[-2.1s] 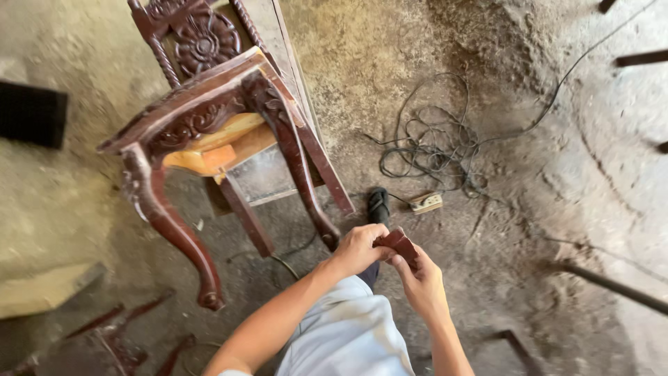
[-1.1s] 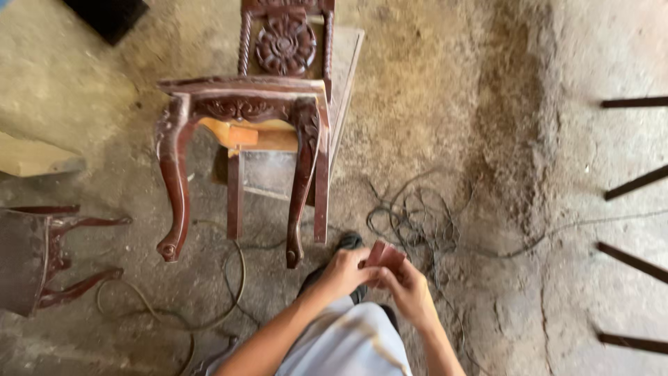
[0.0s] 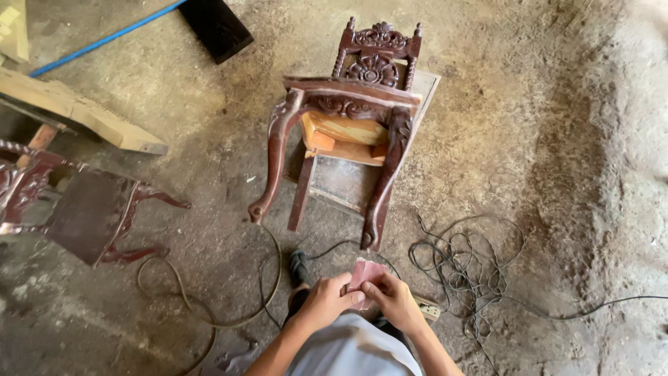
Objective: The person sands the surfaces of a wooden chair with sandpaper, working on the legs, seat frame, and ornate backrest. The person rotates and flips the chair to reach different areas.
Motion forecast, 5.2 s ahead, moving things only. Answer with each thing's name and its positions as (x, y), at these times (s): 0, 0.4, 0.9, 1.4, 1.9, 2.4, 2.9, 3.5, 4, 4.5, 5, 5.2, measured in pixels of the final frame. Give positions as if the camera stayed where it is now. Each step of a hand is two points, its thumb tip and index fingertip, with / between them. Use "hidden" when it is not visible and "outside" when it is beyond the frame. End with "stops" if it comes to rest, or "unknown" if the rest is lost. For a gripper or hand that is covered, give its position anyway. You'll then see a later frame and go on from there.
folded reddish sandpaper with pale backing: (366, 276) (294, 221) (299, 183) (311, 135) (316, 82) (366, 15) (379, 43) (382, 44) stops
left hand: (362, 295)/(346, 292) (292, 232)/(290, 225) (300, 188)/(301, 178) (315, 134)/(322, 127) (315, 85)/(324, 84) (366, 25)/(380, 11) (383, 46)/(396, 35) stops
right hand: (366, 287)/(367, 284) (295, 229)/(298, 230) (299, 185)/(297, 184) (321, 147)/(323, 148) (289, 114)/(299, 111) (351, 100)/(357, 106) (377, 77)/(383, 75) (383, 72)/(398, 76) (386, 76)/(393, 77) (384, 74)/(393, 80) (415, 91)/(421, 97) (420, 88)/(438, 94)

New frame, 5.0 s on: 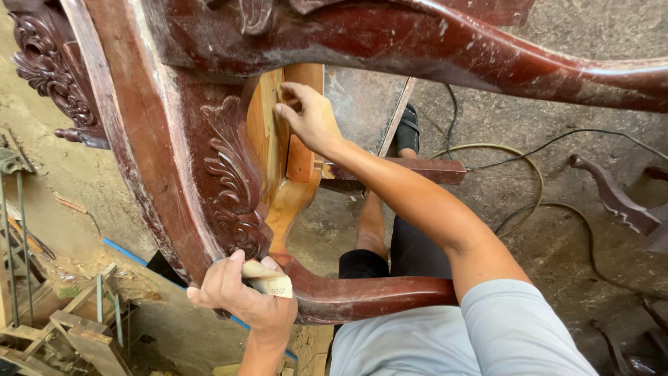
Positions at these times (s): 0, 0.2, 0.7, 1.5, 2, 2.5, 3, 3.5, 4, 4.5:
folded reddish sandpaper with pale backing: (267, 279) (267, 279) (268, 278) (270, 269) (269, 258) (262, 252) (291, 346) (239, 342) (193, 357) (97, 282)
left hand: (264, 256)/(238, 254) (262, 256)/(238, 254) (263, 253)/(238, 252) (265, 247)/(238, 246) (272, 243)/(238, 237) (264, 248)/(227, 245) (294, 341)/(289, 329) (225, 339)/(233, 325) (178, 355)/(185, 347) (94, 265)/(101, 258)
right hand: (278, 105)/(283, 84) (274, 103)/(273, 59) (266, 73)/(264, 66) (284, 69)/(274, 58) (264, 53)/(261, 48) (352, 224)/(358, 214) (292, 360)/(285, 330) (237, 350)/(231, 342) (191, 364)/(180, 353) (74, 299)/(70, 284)

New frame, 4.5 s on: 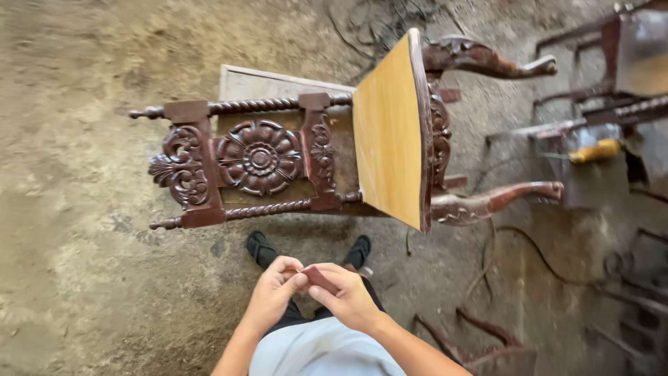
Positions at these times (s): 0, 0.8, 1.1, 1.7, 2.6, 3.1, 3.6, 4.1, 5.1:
folded reddish sandpaper with pale backing: (319, 279) (329, 223) (307, 167) (299, 183) (297, 157) (297, 180) (298, 184) (297, 156) (318, 203)
left hand: (302, 275)/(302, 272) (304, 218)/(292, 198) (284, 215)/(251, 175) (282, 210)/(247, 172) (283, 218)/(252, 181) (283, 213)/(249, 174) (284, 218)/(250, 180) stops
right hand: (315, 290)/(307, 277) (327, 225)/(327, 213) (310, 177)/(306, 164) (306, 184)/(298, 168) (305, 172)/(301, 156) (306, 190)/(299, 173) (306, 195)/(298, 178) (305, 172)/(298, 156) (317, 209)/(317, 205)

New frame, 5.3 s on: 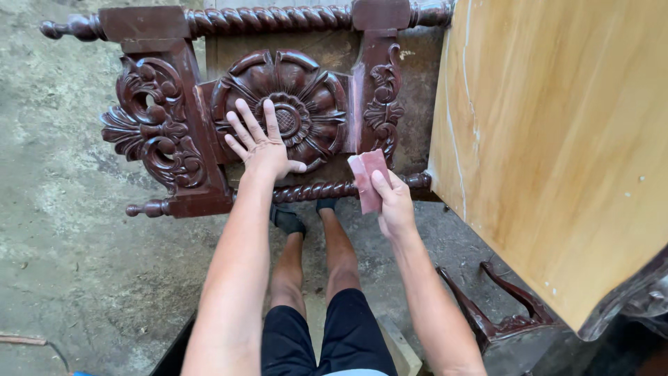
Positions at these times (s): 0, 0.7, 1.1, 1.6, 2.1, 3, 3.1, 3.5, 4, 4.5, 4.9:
folded reddish sandpaper with pale backing: (369, 179) (357, 211) (357, 181) (347, 131) (347, 140) (344, 165) (354, 164) (349, 127) (351, 147) (356, 122) (351, 155)
left hand: (306, 170)/(261, 102) (345, 190)/(344, 186) (331, 175)/(314, 128) (295, 147)/(280, 74) (283, 131)/(280, 68) (272, 120)/(281, 60) (271, 126)/(279, 69) (277, 130)/(279, 72) (278, 131)/(280, 70) (274, 126)/(278, 63) (277, 133)/(280, 68)
right hand: (374, 176)/(363, 169) (353, 206)/(352, 201) (349, 190)/(348, 177) (348, 149)/(352, 126) (350, 146)/(350, 125) (348, 170)/(346, 148) (355, 179)/(356, 159) (352, 142)/(354, 125) (354, 152)/(356, 132) (356, 142)/(359, 124) (356, 164)/(356, 142)

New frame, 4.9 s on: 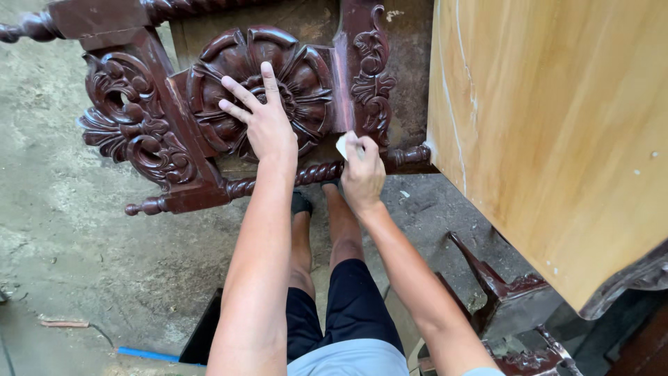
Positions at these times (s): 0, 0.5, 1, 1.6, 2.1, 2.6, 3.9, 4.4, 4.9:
folded reddish sandpaper with pale backing: (345, 144) (351, 117) (349, 154) (339, 113) (329, 107) (321, 81) (323, 87) (317, 63) (327, 106)
left hand: (270, 129)/(262, 62) (274, 131)/(262, 61) (275, 127)/(261, 55) (270, 130)/(258, 62) (259, 123)/(258, 63) stops
right hand: (352, 152)/(348, 130) (355, 134)/(355, 113) (357, 161)/(353, 140) (343, 128)/(342, 106) (337, 115)/(335, 90) (332, 89)/(328, 61) (333, 94)/(328, 67) (333, 78)/(326, 48) (333, 100)/(326, 74)

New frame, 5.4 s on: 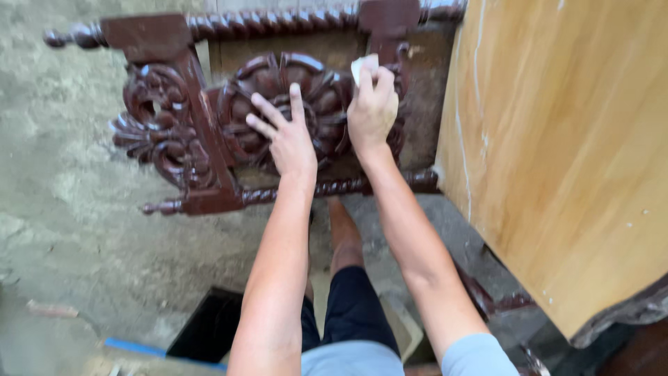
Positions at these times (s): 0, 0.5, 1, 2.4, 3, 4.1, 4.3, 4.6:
folded reddish sandpaper with pale backing: (363, 69) (352, 108) (354, 82) (365, 138) (364, 148) (356, 133) (354, 124) (352, 100)
right hand: (361, 88)/(366, 64) (357, 115)/(355, 95) (360, 93)/(360, 70) (363, 154)/(366, 136) (366, 155)/(366, 135) (368, 139)/(362, 120) (365, 136)/(362, 115) (361, 120)/(360, 98)

